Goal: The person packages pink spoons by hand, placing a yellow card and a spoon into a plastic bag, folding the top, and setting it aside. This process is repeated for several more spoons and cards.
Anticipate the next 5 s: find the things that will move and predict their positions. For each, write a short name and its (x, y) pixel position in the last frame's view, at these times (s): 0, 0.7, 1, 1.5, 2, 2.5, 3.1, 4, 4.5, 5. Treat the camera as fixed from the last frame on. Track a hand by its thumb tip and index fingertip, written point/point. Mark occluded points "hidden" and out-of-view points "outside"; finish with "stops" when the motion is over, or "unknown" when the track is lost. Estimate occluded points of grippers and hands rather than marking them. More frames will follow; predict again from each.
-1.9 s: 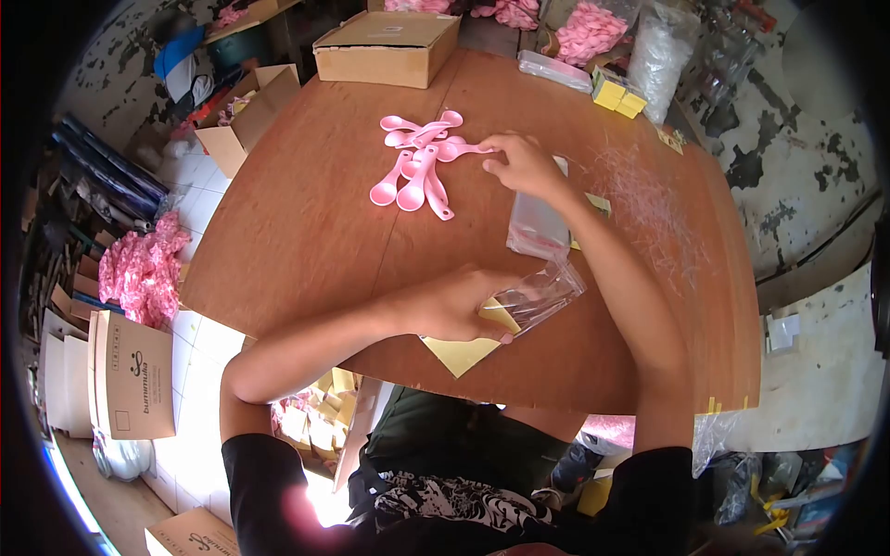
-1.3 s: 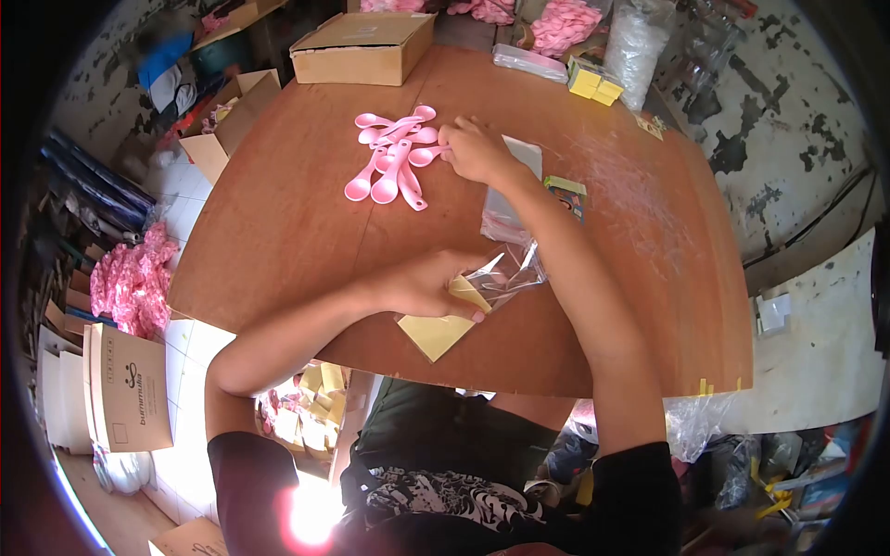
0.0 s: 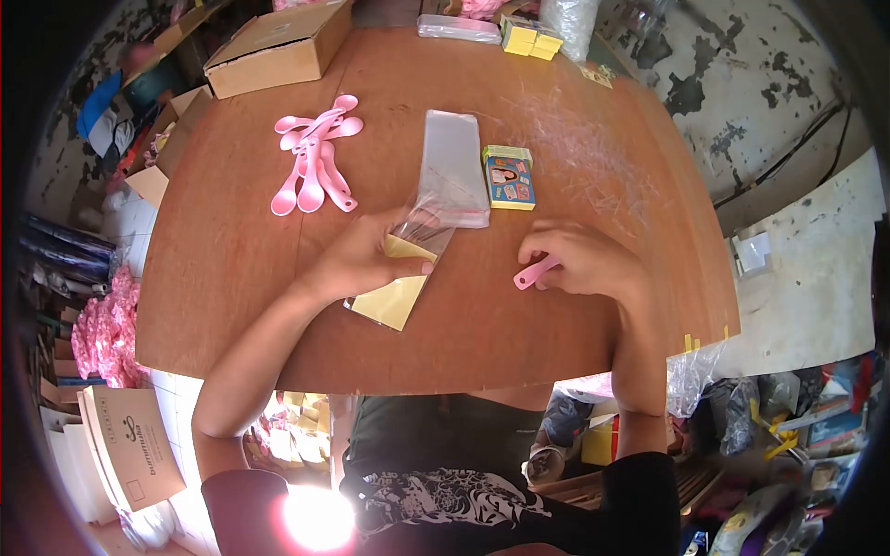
clear plastic bag: (406, 259) (446, 274) (437, 295) (427, 285) (514, 216) (427, 299) (430, 334) (438, 279) (457, 230) (458, 263)
yellow card: (391, 288) (418, 324) (418, 335) (417, 332) (499, 263) (414, 339) (411, 365) (430, 325) (445, 270) (436, 305)
pink plastic spoon: (542, 267) (481, 218) (436, 242) (412, 264) (449, 261) (405, 282) (435, 300) (419, 265) (404, 253) (446, 274)
left hand: (433, 264)/(437, 218) (461, 298)/(470, 234) (460, 280)/(467, 231) (455, 289)/(458, 220) (402, 216)/(398, 189) (433, 234)/(456, 223) (446, 284)/(456, 274) (419, 232)/(425, 188) (428, 258)/(395, 159) (463, 296)/(464, 222)
right hand: (543, 280)/(534, 260) (505, 191)/(530, 159) (481, 203)/(492, 175) (464, 223)/(463, 210) (544, 147)/(533, 130) (468, 215)/(462, 200) (468, 257)/(479, 261) (632, 162)/(639, 145) (491, 178)/(494, 168) (459, 177)/(458, 182)

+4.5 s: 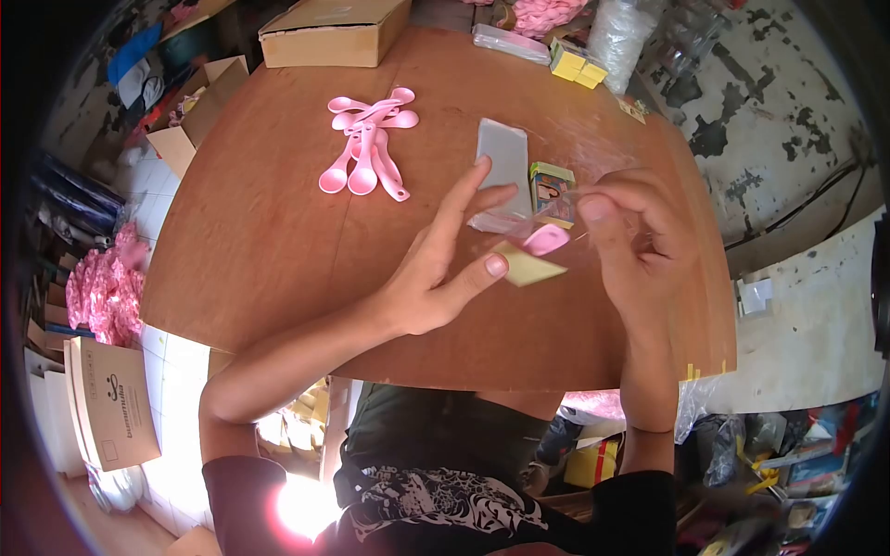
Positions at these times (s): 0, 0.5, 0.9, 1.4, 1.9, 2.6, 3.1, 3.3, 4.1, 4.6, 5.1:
clear plastic bag: (545, 234) (526, 264) (501, 249) (496, 255) (487, 251) (488, 262) (482, 265) (483, 266) (478, 265) (434, 433) hidden
yellow card: (528, 267) (500, 301) (491, 289) (490, 284) (481, 281) (484, 281) (478, 279) (479, 280) (473, 277) (416, 444) hidden
pink plastic spoon: (544, 242) (531, 270) (514, 250) (514, 244) (504, 238) (508, 241) (505, 242) (506, 242) (506, 242) (462, 436) hidden
left hand: (505, 255)/(483, 158) (522, 296)/(530, 229) (511, 274)/(510, 222) (480, 211)/(486, 211) (476, 210)/(477, 205) (475, 216)/(474, 212) (468, 218)/(479, 211) (469, 217)/(480, 212) (473, 214)/(477, 193) (408, 441)/(399, 423) (385, 454)/(390, 409)
right hand: (583, 194)/(586, 185) (547, 187)/(540, 191) (528, 234)/(521, 228) (532, 232)/(524, 220) (516, 227)/(510, 220) (524, 233)/(518, 224) (529, 236)/(517, 235) (533, 237)/(517, 235) (505, 257)/(512, 241) (532, 252)/(531, 232) (502, 243)/(511, 208)

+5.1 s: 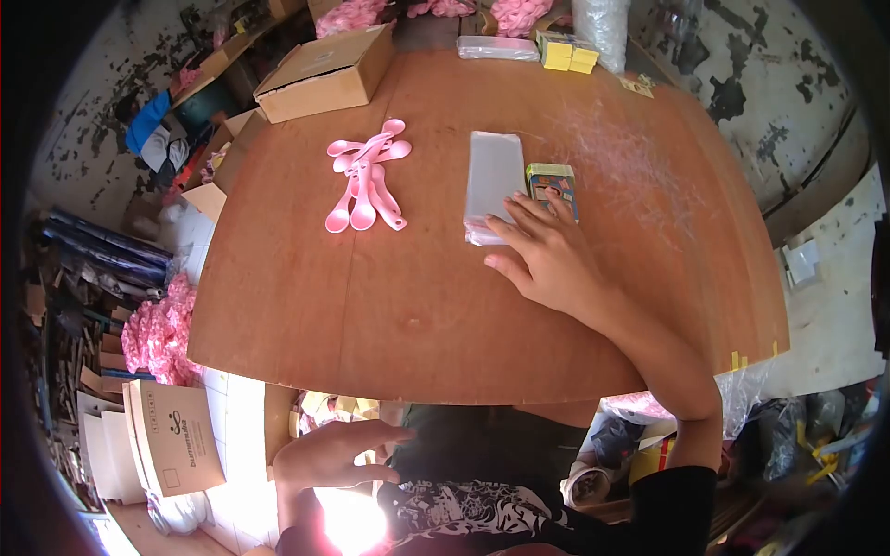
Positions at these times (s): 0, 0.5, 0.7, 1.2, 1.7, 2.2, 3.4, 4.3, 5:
clear plastic bag: (494, 183) (494, 183) (493, 181) (463, 210) (447, 212) (452, 253) (468, 273) (459, 278) (435, 268)
yellow card: (553, 190) (553, 190) (553, 190) (553, 190) (551, 195) (564, 184) (522, 216) (463, 275) (439, 295)
left hand: (395, 466)/(403, 425) (467, 216)/(472, 197) (457, 224)/(463, 207) (460, 225)/(467, 188) (447, 222)/(449, 201) (450, 223)/(452, 204) (470, 256)/(473, 218) (479, 240)/(491, 218) (449, 263)/(446, 197)
right hand: (491, 255)/(496, 218) (502, 252)/(507, 215) (503, 250)/(508, 213) (500, 257)/(489, 232) (557, 212)/(554, 198) (583, 180)/(583, 177) (553, 192)/(551, 192) (496, 244)/(484, 237) (455, 127)/(460, 130)

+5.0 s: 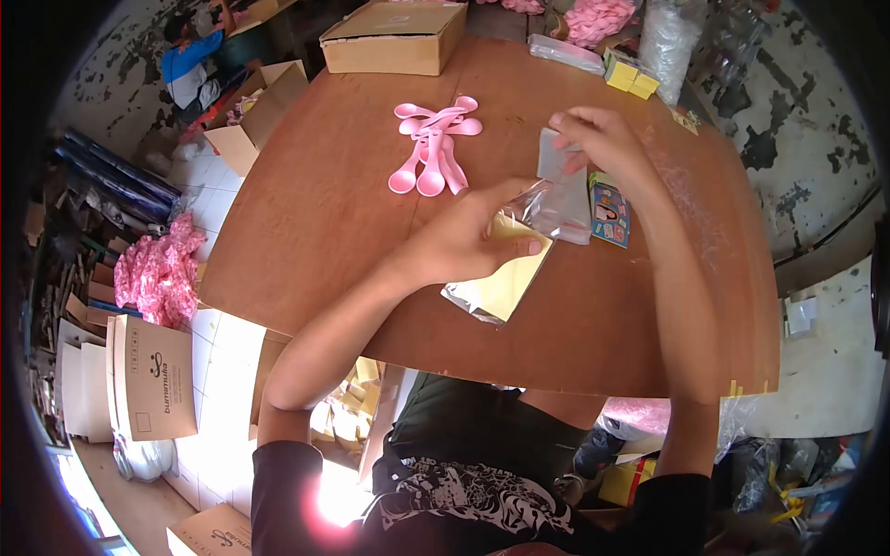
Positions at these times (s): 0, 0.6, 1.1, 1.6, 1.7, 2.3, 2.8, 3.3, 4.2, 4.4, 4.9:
clear plastic bag: (517, 247) (519, 248) (505, 251) (514, 265) (516, 262) (525, 283) (562, 250) (615, 205) (526, 309) (527, 312) (543, 278)
yellow card: (503, 275) (502, 272) (496, 271) (502, 283) (502, 282) (509, 299) (543, 271) (583, 227) (512, 333) (512, 337) (529, 307)
pink plastic spoon: (432, 164) (438, 160) (623, 146) (597, 204) (589, 217) (569, 235) (584, 234) (605, 213) (549, 282) (540, 292) (540, 263)
left hand: (541, 245)/(546, 184) (537, 258)/(554, 187) (536, 248)/(539, 181) (544, 268)/(558, 197) (543, 271)/(557, 200) (550, 278)/(561, 212) (563, 276)/(562, 186) (539, 218)/(534, 169) (539, 269)/(558, 248) (538, 270)/(564, 250) (540, 232)/(552, 207)
right hand: (556, 122)/(555, 125) (454, 143)/(437, 136) (637, 164)/(635, 152) (639, 189)/(628, 180) (626, 199)/(615, 190) (591, 208)/(604, 197) (605, 189)/(610, 165) (655, 166)/(661, 131) (565, 245)/(570, 245) (567, 244)/(575, 241) (783, 234)/(778, 231)

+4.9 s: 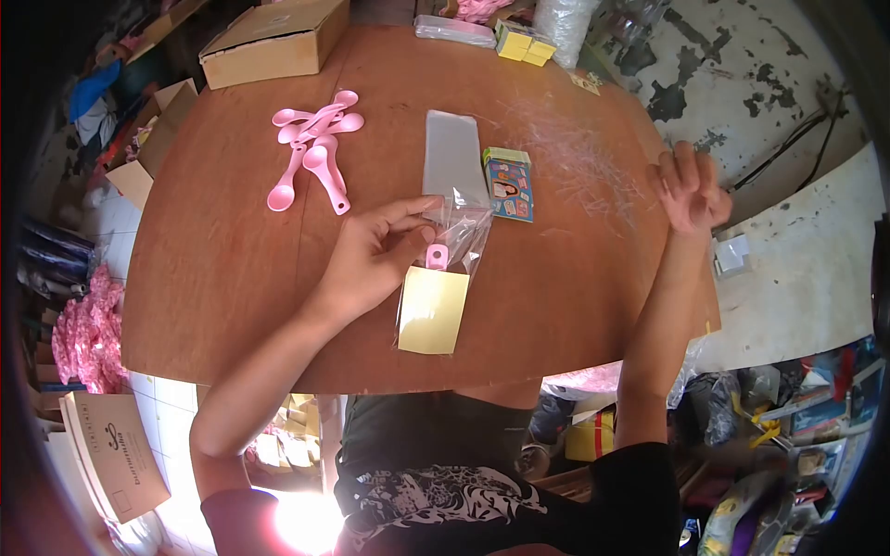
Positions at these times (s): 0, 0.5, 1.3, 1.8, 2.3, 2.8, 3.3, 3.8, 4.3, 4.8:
yellow card: (432, 310) (432, 306) (440, 281) (442, 282) (435, 287) hidden hidden hidden hidden hidden
pink plastic spoon: (437, 260) (434, 254) (442, 232) (442, 234) (441, 233) hidden hidden hidden hidden hidden
clear plastic bag: hidden hidden hidden hidden hidden (459, 163) (459, 163) (456, 162) (429, 213) (422, 208)
left hand: (430, 226)/(440, 197) (428, 225)/(436, 196) (425, 212)/(435, 205) (412, 223)/(431, 217) (426, 265)/(427, 223) (295, 427)/(305, 398) (463, 389)/(476, 363) (413, 224)/(429, 199) (435, 221)/(440, 195) (429, 197)/(431, 192)
right hand: (709, 188)/(704, 185) (506, 206)/(497, 202) (480, 224)/(470, 217) (482, 232)/(469, 230) (482, 244)/(477, 224) (459, 232)/(458, 199) (460, 238)/(460, 201) (458, 231)/(462, 188) (467, 258)/(453, 230) (516, 209)/(516, 196)

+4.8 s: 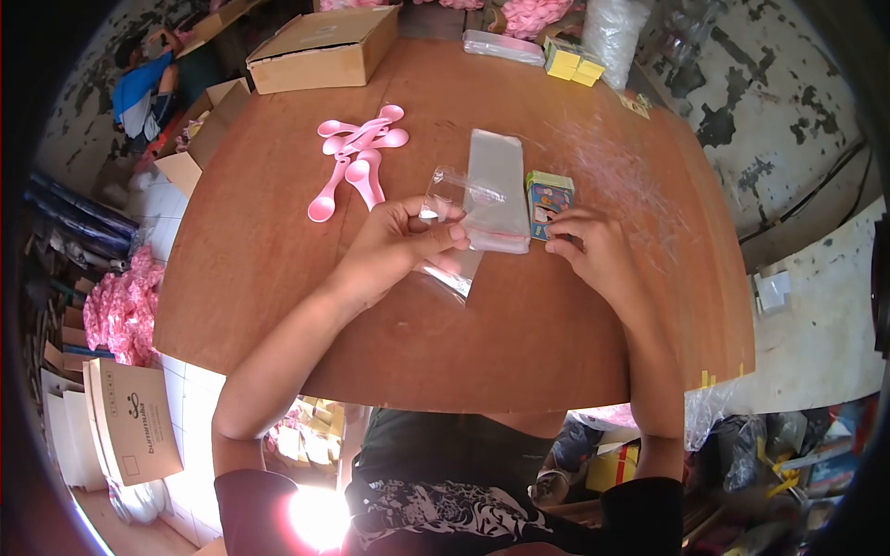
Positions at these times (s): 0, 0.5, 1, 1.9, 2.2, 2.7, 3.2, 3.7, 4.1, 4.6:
clear plastic bag: (456, 234) (473, 289) (470, 298) (497, 289) (496, 294) (472, 294) (445, 342) (439, 343) (443, 275) (440, 284)
yellow card: (549, 206) (548, 215) (526, 245) (484, 295) (482, 302) (446, 321) (393, 358) (386, 365) (412, 315) (414, 318)
pink plastic spoon: (364, 185) (364, 185) (364, 185) (364, 185) (364, 185) (364, 185) (363, 191) (369, 199) (576, 179) (536, 217)
left hand: (462, 224)/(466, 218) (478, 265)/(479, 262) (489, 278)/(490, 281) (535, 258)/(537, 239) (548, 258)/(547, 247) (498, 306)/(516, 255) (429, 384)/(480, 341) (417, 391)/(478, 345) (456, 309)/(474, 258) (454, 311)/(472, 262)
right hand: (555, 238)/(555, 224) (598, 205)/(586, 199) (564, 220)/(567, 214) (551, 280)/(532, 249) (549, 294)/(527, 263) (541, 280)/(525, 264) (376, 218)/(388, 197) (407, 207)/(412, 203) (629, 172)/(613, 163) (586, 186)/(569, 176)

